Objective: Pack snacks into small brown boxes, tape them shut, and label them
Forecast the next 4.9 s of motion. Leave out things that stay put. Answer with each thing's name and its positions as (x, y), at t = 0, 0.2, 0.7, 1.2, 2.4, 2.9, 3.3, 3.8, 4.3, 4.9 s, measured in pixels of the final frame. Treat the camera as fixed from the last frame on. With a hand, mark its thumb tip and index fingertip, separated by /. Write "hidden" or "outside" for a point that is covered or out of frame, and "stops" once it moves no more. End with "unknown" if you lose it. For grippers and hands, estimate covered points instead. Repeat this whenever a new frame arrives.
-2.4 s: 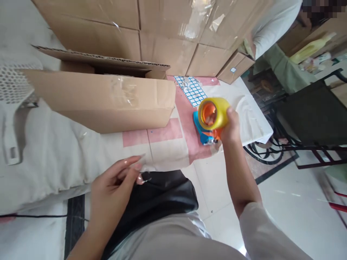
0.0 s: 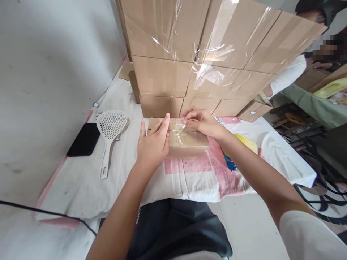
small brown cardboard box: (176, 137) (177, 137) (176, 137) (177, 136) (177, 145) (173, 145) (176, 143) (176, 145) (178, 142) (178, 142)
yellow backing sheet with blue-bordered labels: (245, 152) (245, 152) (245, 152) (245, 152) (245, 152) (245, 150) (258, 155) (269, 151) (264, 153) (266, 147)
strip of clear tape: (179, 131) (178, 133) (180, 133) (180, 135) (181, 143) stops
left hand: (165, 134)/(169, 114) (165, 133)/(169, 114) (164, 136)/(170, 114) (167, 135)/(172, 115) (178, 160)/(183, 144) (185, 155)/(191, 138) (201, 154)/(203, 142) (227, 157)/(221, 145) (234, 171)/(228, 162) (230, 175)/(226, 172)
right hand: (181, 124)/(185, 127) (182, 128)/(184, 130) (182, 123)/(185, 128) (179, 124)/(181, 128) (213, 154)/(207, 146) (247, 160)/(264, 156) (268, 159)/(262, 154) (270, 160)/(268, 154) (261, 157)/(275, 153) (210, 125)/(208, 123)

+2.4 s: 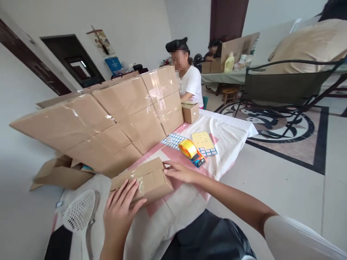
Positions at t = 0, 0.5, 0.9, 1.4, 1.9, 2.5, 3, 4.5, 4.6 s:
small brown cardboard box: (142, 184) (140, 186) (139, 184) (135, 188) (137, 184) stops
yellow backing sheet with blue-bordered labels: (203, 143) (202, 142) (208, 141) (209, 135) (210, 137) (209, 134) stops
left hand: (143, 198)/(139, 182) (142, 191)/(140, 174) (155, 181)/(152, 169) (172, 168)/(166, 161) (197, 167)/(191, 164) (199, 171)/(196, 171) (199, 171)/(195, 170) (165, 225)/(167, 230) (165, 225)/(167, 230)
right hand: (164, 172)/(161, 167) (204, 149)/(213, 138) (211, 140)/(208, 139) (212, 140)/(211, 136) (210, 141)/(216, 131) (168, 143)/(167, 142) (163, 135)/(166, 136) (172, 142)/(171, 143) (172, 142)/(171, 143)

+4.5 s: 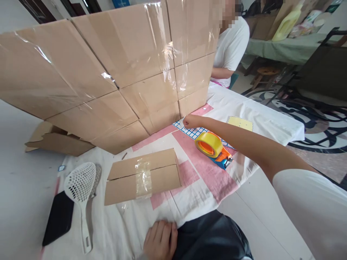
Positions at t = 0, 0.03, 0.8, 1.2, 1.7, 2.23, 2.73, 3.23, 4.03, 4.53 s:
small white label sticker: hidden hidden hidden hidden hidden hidden (191, 136) (219, 128) (187, 173) (188, 166)
left hand: (170, 223)/(172, 229) (170, 222)/(172, 229) (170, 221)/(171, 228) (170, 221)/(171, 228) (170, 221)/(171, 229) (170, 220)/(170, 228) (188, 205)/(190, 213) (199, 145)/(191, 154) (196, 126)/(190, 125) (190, 127)/(182, 128)
right hand: (187, 127)/(186, 128) (188, 127)/(186, 128) (187, 121)/(183, 120) (191, 120)/(188, 121) (194, 125)/(190, 124) (185, 126)/(185, 125) (192, 133)/(192, 131) (222, 126)/(218, 124) (190, 173)/(186, 174) (190, 166)/(185, 168)

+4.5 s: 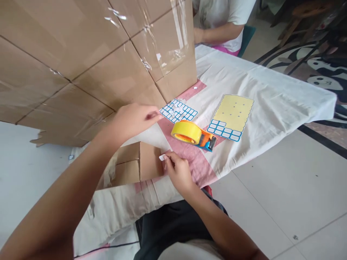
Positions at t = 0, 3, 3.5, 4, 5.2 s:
small brown cardboard box: (130, 165) (117, 166) (111, 177) outside (208, 35)
strip of clear tape: hidden (109, 171) (105, 181) outside hidden
small white label sticker: (162, 157) (155, 160) hidden hidden hidden
left hand: (159, 116)/(155, 117) (99, 183)/(98, 177) (103, 191)/(100, 196) (248, 104)/(241, 121) unknown
right hand: (164, 157)/(160, 159) (158, 176)/(156, 153) (154, 191)/(142, 174) (302, 204)/(341, 188) (205, 64)/(207, 68)

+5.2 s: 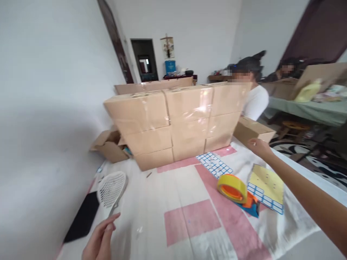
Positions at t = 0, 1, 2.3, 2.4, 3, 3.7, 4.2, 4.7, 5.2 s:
small brown cardboard box: (112, 147) (112, 144) (170, 217) (172, 213) (169, 220) (169, 213) (172, 210) (172, 214) (169, 215)
right hand: (245, 142)/(246, 144) (120, 154)/(121, 153) (183, 203)/(171, 195) (191, 194)/(184, 183) (210, 210)/(190, 198) (196, 194)/(194, 177) (198, 196)/(191, 193) (196, 198)/(192, 195) (224, 193)/(225, 186)

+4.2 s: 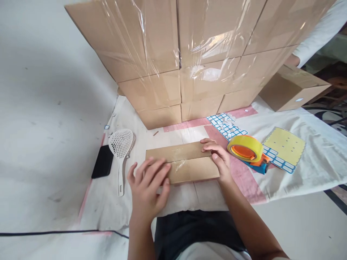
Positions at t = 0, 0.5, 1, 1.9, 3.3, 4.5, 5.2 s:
small brown cardboard box: (182, 163) (182, 166) (178, 166) (182, 173) (176, 179) stops
tape dispenser with yellow tape roll: (248, 152) (248, 152) (259, 155) (239, 142) (288, 200) (278, 197) (253, 192)
left hand: (165, 177)/(170, 167) (177, 181)/(182, 167) (179, 180)/(181, 164) (187, 188)/(184, 166) (259, 194)/(259, 191) (262, 203)/(252, 187) (245, 194)/(248, 199)
right hand: (212, 153)/(204, 150) (209, 155)/(205, 152) (239, 152)/(240, 146) (227, 143)/(235, 142) (299, 200)/(314, 184) (297, 201)/(292, 195) (270, 188)/(255, 183)

